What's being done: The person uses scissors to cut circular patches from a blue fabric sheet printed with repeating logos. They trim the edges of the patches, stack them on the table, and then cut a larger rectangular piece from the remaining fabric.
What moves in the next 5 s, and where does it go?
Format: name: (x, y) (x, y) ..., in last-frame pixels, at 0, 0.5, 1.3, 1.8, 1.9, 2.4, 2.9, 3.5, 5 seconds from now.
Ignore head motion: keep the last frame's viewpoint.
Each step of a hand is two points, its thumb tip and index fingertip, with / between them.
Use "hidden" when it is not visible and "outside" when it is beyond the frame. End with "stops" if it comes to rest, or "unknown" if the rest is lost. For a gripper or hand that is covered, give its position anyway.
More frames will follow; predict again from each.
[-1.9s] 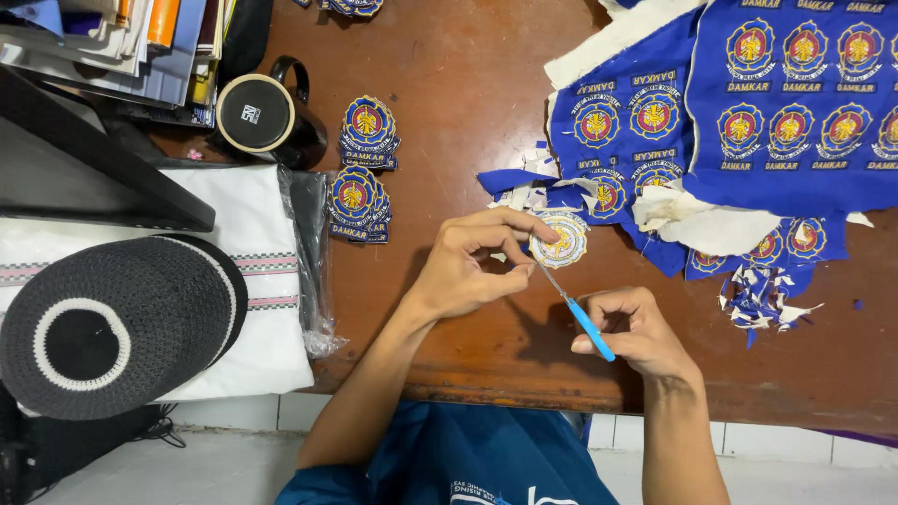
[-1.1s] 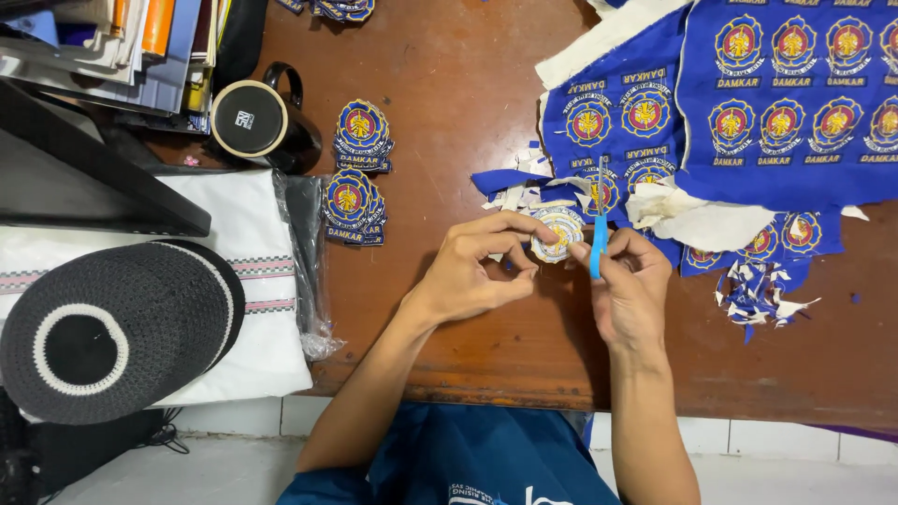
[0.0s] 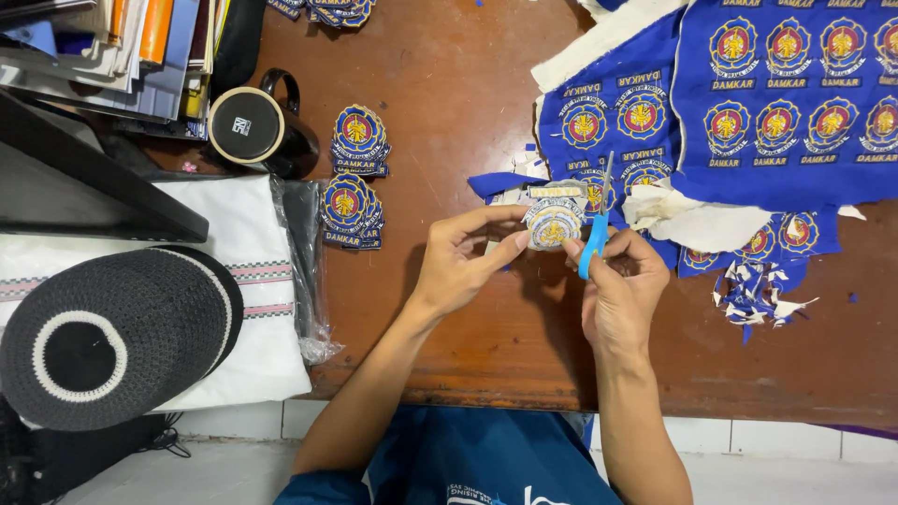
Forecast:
blue-handled scissors: (599, 227) (602, 222) (587, 226) (581, 229) (585, 227) (583, 230) (579, 232) (551, 284) (618, 233)
round embroidered logo patch: (554, 220) (552, 229) (550, 227) (545, 231) (547, 229) (549, 229) (535, 235) (529, 234) (574, 228)
left hand: (532, 242)/(530, 212) (529, 241)/(529, 213) (536, 232)/(536, 222) (535, 238)/(533, 239) (536, 240)/(533, 242) (533, 235)/(539, 231) (520, 221)/(524, 218) (515, 217)/(521, 217) (529, 253)/(530, 218)
right hand: (566, 242)/(595, 261) (570, 236)/(600, 257) (553, 241)/(584, 260) (551, 241)/(581, 260) (553, 240)/(583, 259) (555, 246)/(579, 262) (560, 249)/(579, 266) (566, 297)/(546, 338) (580, 240)/(604, 267)

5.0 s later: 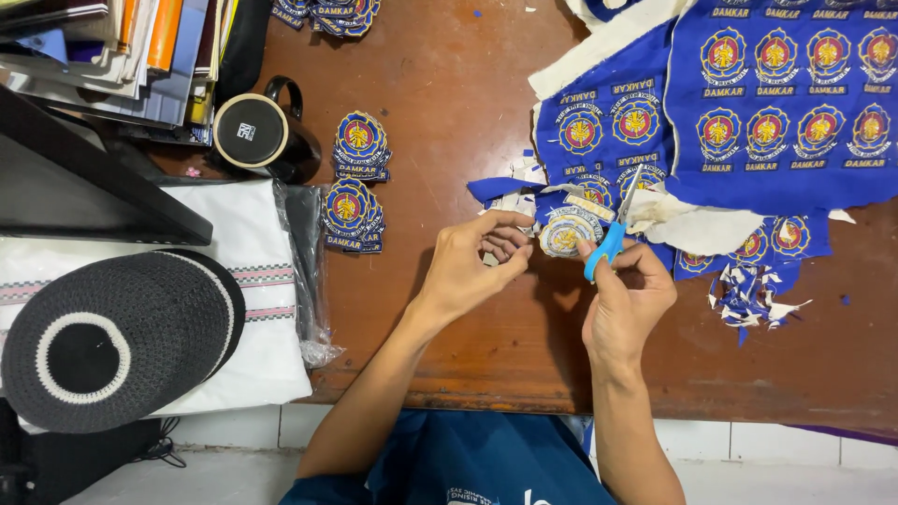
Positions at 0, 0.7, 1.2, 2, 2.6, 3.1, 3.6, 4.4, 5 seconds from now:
blue-handled scissors: (615, 234) (604, 239) (587, 244) (569, 284) (556, 288) (561, 290) (607, 245) (588, 241) (589, 238)
round embroidered logo patch: (571, 230) (554, 243) (543, 254) (535, 246) (525, 251) (526, 251) (533, 255) (550, 255) (540, 256)
left hand: (528, 254)/(528, 220) (531, 230)/(532, 230) (536, 244)/(526, 198) (527, 242)/(526, 216) (525, 243)/(529, 219) (522, 244)/(529, 219) (527, 245)/(537, 223) (541, 243)/(543, 238) (529, 233)/(527, 231)
right hand: (577, 241)/(601, 268) (566, 250)/(594, 273) (547, 253)/(580, 274) (560, 314)/(564, 327) (566, 311)/(558, 339) (575, 309)/(562, 342) (564, 260)/(597, 287) (556, 252)/(580, 283) (556, 251)/(584, 278)

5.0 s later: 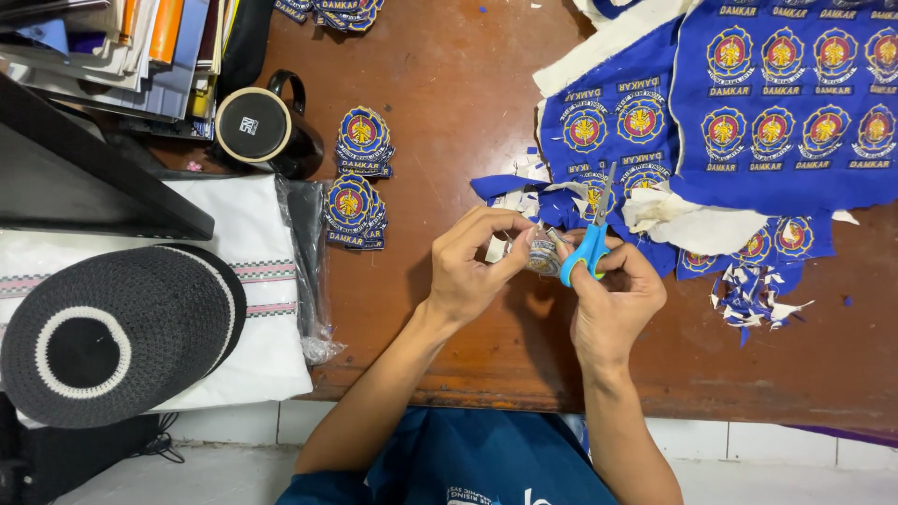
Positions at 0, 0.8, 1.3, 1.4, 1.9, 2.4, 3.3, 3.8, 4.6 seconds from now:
blue-handled scissors: (593, 236) (590, 236) (591, 234) (596, 234) (606, 241) (595, 242) (600, 246) (573, 300) (589, 298)
round embroidered logo patch: (544, 252) (549, 255) (541, 266) (544, 261) (558, 260) (558, 257) (544, 261) (544, 267) (534, 268)
left hand: (534, 229)/(532, 227) (544, 237)/(542, 235) (543, 251)/(537, 239) (539, 247)/(533, 235) (545, 252)/(539, 239) (553, 244)/(551, 235) (537, 246)/(530, 237) (540, 251)/(534, 241) (535, 254)/(534, 258)
right hand: (560, 248)/(588, 276) (557, 248)/(584, 276) (554, 245)/(581, 275) (558, 245)/(582, 274) (577, 259)/(609, 282) (575, 268)/(600, 284) (569, 262)/(588, 283) (575, 327)/(579, 354) (595, 319)/(611, 347)

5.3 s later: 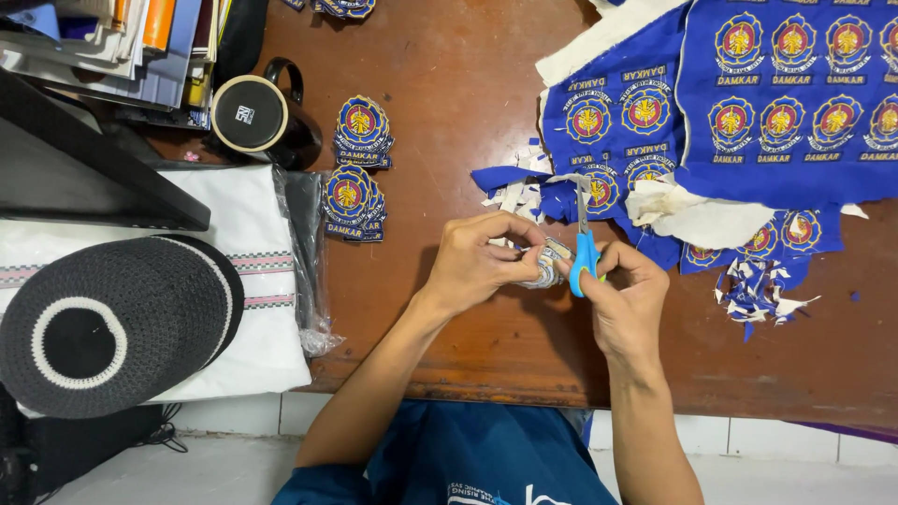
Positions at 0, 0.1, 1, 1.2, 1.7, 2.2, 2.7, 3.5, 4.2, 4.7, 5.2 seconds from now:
blue-handled scissors: (585, 245) (585, 245) (623, 230) (617, 231) (618, 232) (600, 234) (560, 292) (559, 284) (558, 278) stops
round embroidered logo patch: (544, 265) (544, 265) (562, 245) (555, 244) (549, 236) (562, 228) (549, 224) (547, 227) (545, 217) (545, 215) (546, 223)
left hand: (544, 256)/(540, 243) (545, 253)/(542, 242) (517, 245)/(524, 229) (531, 266)/(538, 230) (533, 235)/(539, 205) (546, 255)/(537, 188) (525, 236)/(535, 203) (521, 241)/(527, 192) (522, 235)/(529, 194) (524, 233)/(527, 189) (525, 232)/(526, 186)
right hand: (557, 269)/(594, 287) (554, 267)/(591, 286) (591, 248)/(623, 273) (584, 247)/(617, 273) (582, 249)/(613, 272) (562, 246)/(594, 275) (576, 324)/(558, 347) (584, 306)/(561, 344) (591, 297)/(562, 340) (595, 294)/(554, 335) (576, 306)/(540, 331)

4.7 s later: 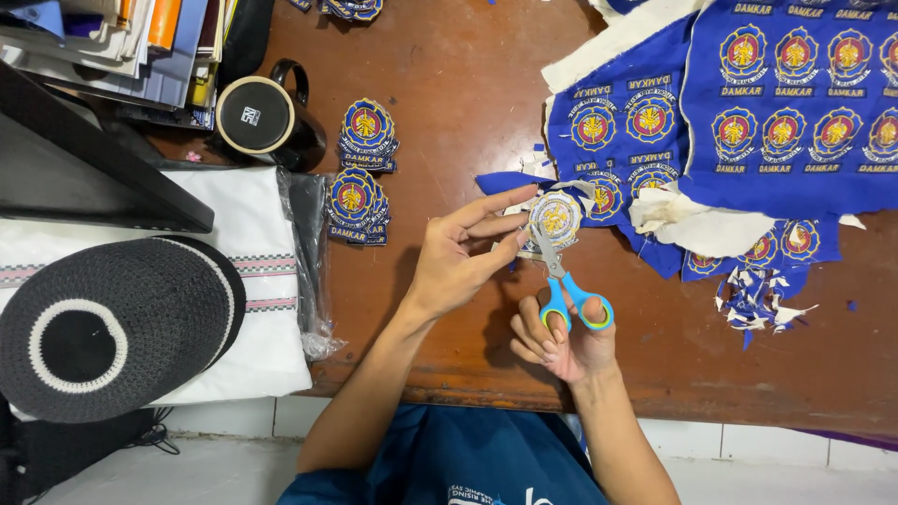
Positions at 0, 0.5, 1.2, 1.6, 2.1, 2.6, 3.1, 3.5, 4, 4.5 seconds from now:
blue-handled scissors: (560, 281) (559, 284) (605, 234) (602, 235) (594, 239) (590, 242) (584, 239) (568, 293) stops
round embroidered logo patch: (554, 222) (555, 230) (573, 245) (573, 247) (571, 244) (568, 241) (564, 238) stops
small white backing strip: hidden hidden hidden (506, 239) (516, 206) stops
left hand: (533, 240)/(536, 196) (534, 238)/(535, 193) (529, 225)/(519, 241) (529, 237)/(546, 216) (546, 244)/(554, 242) (545, 245)/(551, 241) (543, 240)/(547, 237) (530, 236)/(534, 237) stops
right hand: (601, 301)/(559, 341) (582, 313)/(546, 337) (575, 247)/(603, 274) (568, 250)/(601, 275) (569, 259)/(599, 283) (568, 262)/(594, 283) (566, 261)/(589, 280) (561, 320)/(563, 341) (587, 306)/(564, 347) (582, 305)/(562, 349)

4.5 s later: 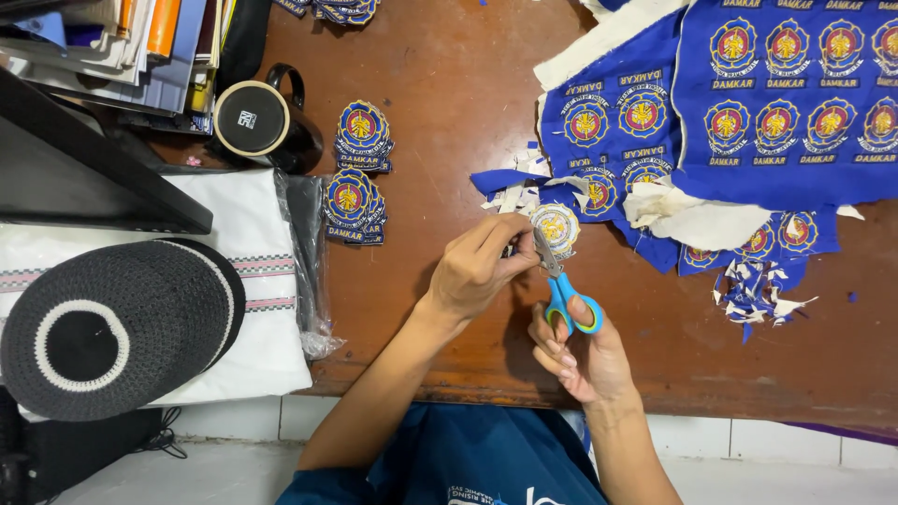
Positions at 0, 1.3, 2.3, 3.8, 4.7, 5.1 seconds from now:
blue-handled scissors: (560, 285) (559, 283) (591, 243) (561, 291) (563, 294) (598, 296)
round embroidered logo patch: (554, 231) (552, 233) (557, 250) (551, 221) stops
right hand: (579, 298)/(560, 342) (583, 293)/(560, 340) (563, 258)/(585, 283) (593, 304)/(572, 348) (589, 309)/(575, 351) (582, 315)/(583, 337)

